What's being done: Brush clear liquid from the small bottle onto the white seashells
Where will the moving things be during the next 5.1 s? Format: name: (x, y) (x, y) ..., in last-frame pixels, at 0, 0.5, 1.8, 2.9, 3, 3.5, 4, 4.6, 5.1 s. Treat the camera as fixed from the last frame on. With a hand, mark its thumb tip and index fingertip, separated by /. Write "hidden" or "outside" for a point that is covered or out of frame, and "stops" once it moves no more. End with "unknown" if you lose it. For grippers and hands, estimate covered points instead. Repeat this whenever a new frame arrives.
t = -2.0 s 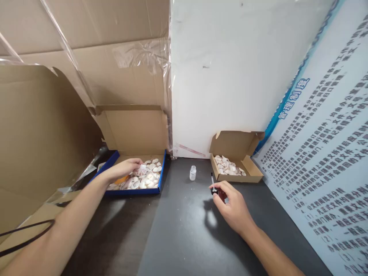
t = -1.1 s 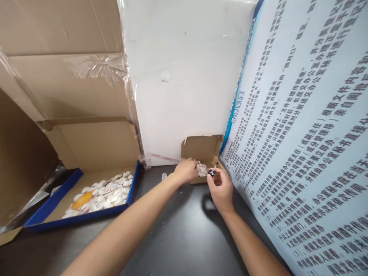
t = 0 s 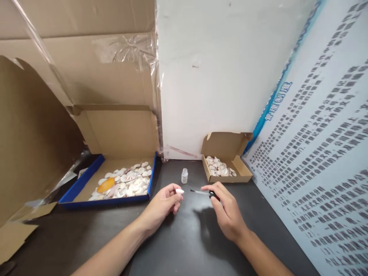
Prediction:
black-capped applicator brush: (208, 193) (205, 197) (203, 200) (203, 202) (203, 203) (203, 204) (207, 186) (192, 161) (189, 164)
small white seashell: (180, 191) (184, 196) (187, 201) (188, 204) (188, 204) (187, 205) (180, 198) hidden hidden
left hand: (186, 195)/(181, 195) (186, 196)/(183, 202) (190, 203)/(186, 206) (192, 206)/(188, 211) (192, 207)/(188, 211) (191, 208)/(187, 212) (181, 197)/(178, 202) (177, 177)/(179, 174) (186, 180)/(186, 178)
right hand: (213, 195)/(202, 191) (210, 196)/(203, 191) (204, 193)/(203, 197) (205, 201)/(202, 202) (203, 202)/(201, 204) (203, 202)/(201, 203) (207, 186)/(207, 184) (191, 161)/(192, 161) (187, 167)/(187, 165)

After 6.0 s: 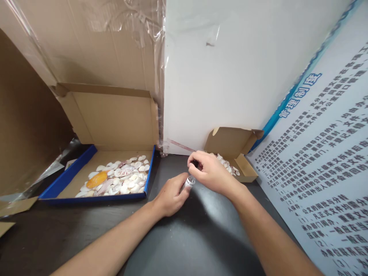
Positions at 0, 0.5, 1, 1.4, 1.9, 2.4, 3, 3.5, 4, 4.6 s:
right hand: (192, 165)/(191, 169) (193, 162)/(195, 170) (192, 165)/(190, 172) (191, 164)/(191, 168) (192, 160)/(193, 168) (193, 159)/(194, 168) (192, 164)/(189, 167) (195, 162)/(196, 170) (197, 160)/(203, 171) (197, 159)/(204, 170)

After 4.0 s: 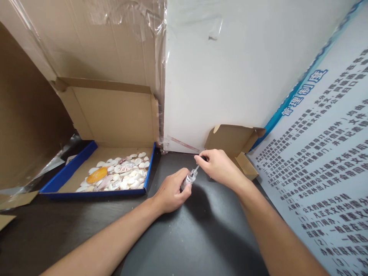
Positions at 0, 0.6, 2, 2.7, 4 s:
right hand: (197, 157)/(203, 169) (198, 156)/(204, 168) (195, 154)/(198, 165) (194, 152)/(193, 155) (188, 159)/(183, 157)

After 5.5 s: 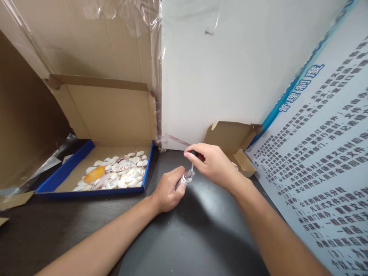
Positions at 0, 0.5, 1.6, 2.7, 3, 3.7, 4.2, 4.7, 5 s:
black-capped applicator brush: (194, 157) (194, 162) (204, 155) (198, 189) (200, 192) (195, 197) (198, 195) stops
small clear bottle: (186, 179) (187, 180) (182, 169) stops
left hand: (186, 181)/(180, 185) (188, 182)/(186, 185) (184, 172)/(183, 171) (183, 194)/(178, 192) (184, 195)/(178, 197) stops
right hand: (186, 154)/(185, 158) (185, 158)/(182, 160) (198, 145)/(200, 154) (201, 184)/(195, 187) (201, 192)/(195, 191) (195, 201)/(189, 199) (196, 198)/(192, 197) (197, 198)/(193, 198) (197, 198)/(194, 195)

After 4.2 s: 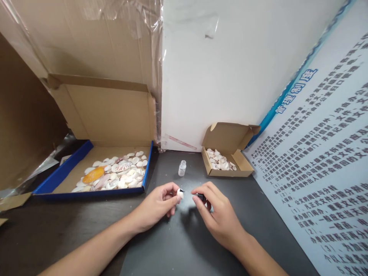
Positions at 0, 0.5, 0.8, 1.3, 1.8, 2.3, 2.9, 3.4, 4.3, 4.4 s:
right hand: (196, 198)/(192, 197) (198, 198)/(193, 198) (197, 198)/(194, 195) (197, 196)/(195, 196) (198, 195)/(196, 196) (197, 200)/(192, 197) (198, 198)/(195, 196) (197, 201)/(195, 202) (198, 199)/(197, 203) (198, 199)/(197, 205)

